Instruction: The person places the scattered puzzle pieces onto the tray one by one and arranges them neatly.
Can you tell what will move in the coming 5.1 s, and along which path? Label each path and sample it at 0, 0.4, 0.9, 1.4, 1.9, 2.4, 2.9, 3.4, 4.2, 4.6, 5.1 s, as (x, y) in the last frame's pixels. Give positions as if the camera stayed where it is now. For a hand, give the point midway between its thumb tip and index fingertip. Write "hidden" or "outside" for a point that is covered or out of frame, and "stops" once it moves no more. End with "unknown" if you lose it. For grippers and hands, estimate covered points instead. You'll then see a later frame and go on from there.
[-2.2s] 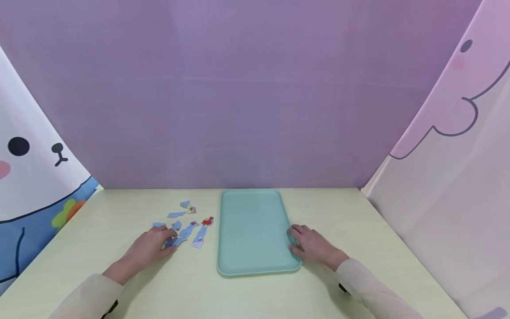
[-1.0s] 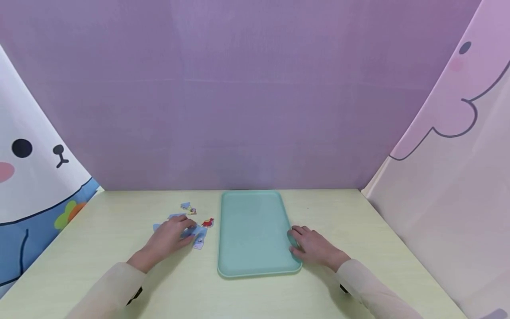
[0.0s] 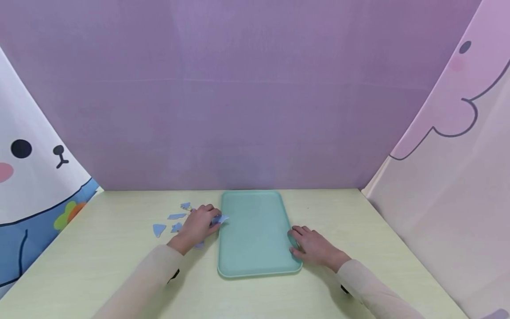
blue puzzle piece with small dark markings: (221, 220) (227, 214) (230, 208) stops
left hand: (219, 221) (224, 214) (228, 208) (230, 206) (233, 206) (233, 205) (231, 204) (221, 206) (212, 220) (210, 224) (210, 224)

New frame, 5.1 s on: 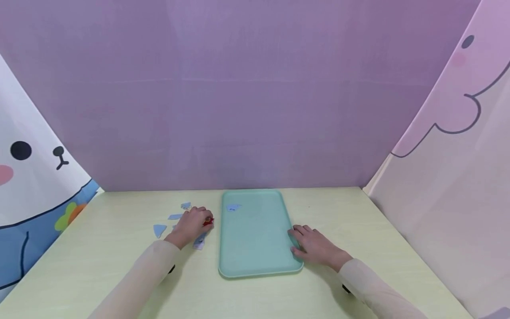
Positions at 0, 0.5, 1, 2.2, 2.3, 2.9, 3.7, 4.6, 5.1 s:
red crab puzzle piece: (208, 222) (208, 222) (209, 217) (238, 212) (240, 212) (251, 207) (258, 202) stops
left hand: (210, 224) (211, 223) (211, 220) (241, 213) (242, 213) (253, 209) (260, 203) stops

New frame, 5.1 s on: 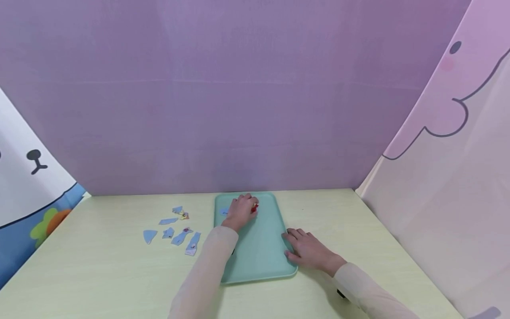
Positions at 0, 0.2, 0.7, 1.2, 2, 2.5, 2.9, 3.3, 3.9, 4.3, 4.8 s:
left hand: (256, 208) (256, 208) (257, 207) (253, 208) (231, 215) (218, 224) (207, 231) (198, 238) (196, 243) stops

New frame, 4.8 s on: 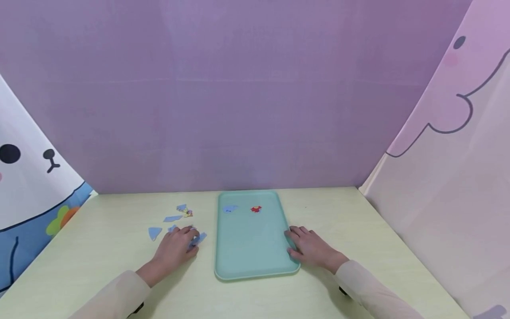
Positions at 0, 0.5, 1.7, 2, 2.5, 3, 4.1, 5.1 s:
long blue puzzle piece with lilac end: (198, 240) (198, 240) (203, 232) (208, 229) (220, 225) (226, 221) stops
left hand: (196, 242) (195, 243) (200, 234) (205, 230) (217, 227) (225, 221) stops

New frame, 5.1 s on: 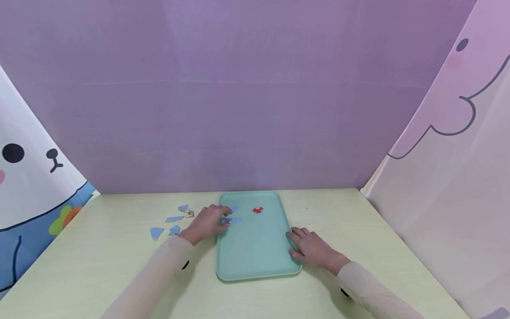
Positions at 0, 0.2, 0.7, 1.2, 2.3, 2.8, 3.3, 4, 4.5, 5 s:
long blue puzzle piece with magenta spot: (187, 233) (187, 233) (187, 233) (187, 233) (187, 233) (187, 233) (187, 233) (194, 231) (206, 228) (221, 228)
left hand: (228, 220) (224, 220) (208, 221) (196, 227) (185, 235) (185, 235) (185, 235) (192, 232) (204, 229) (219, 230)

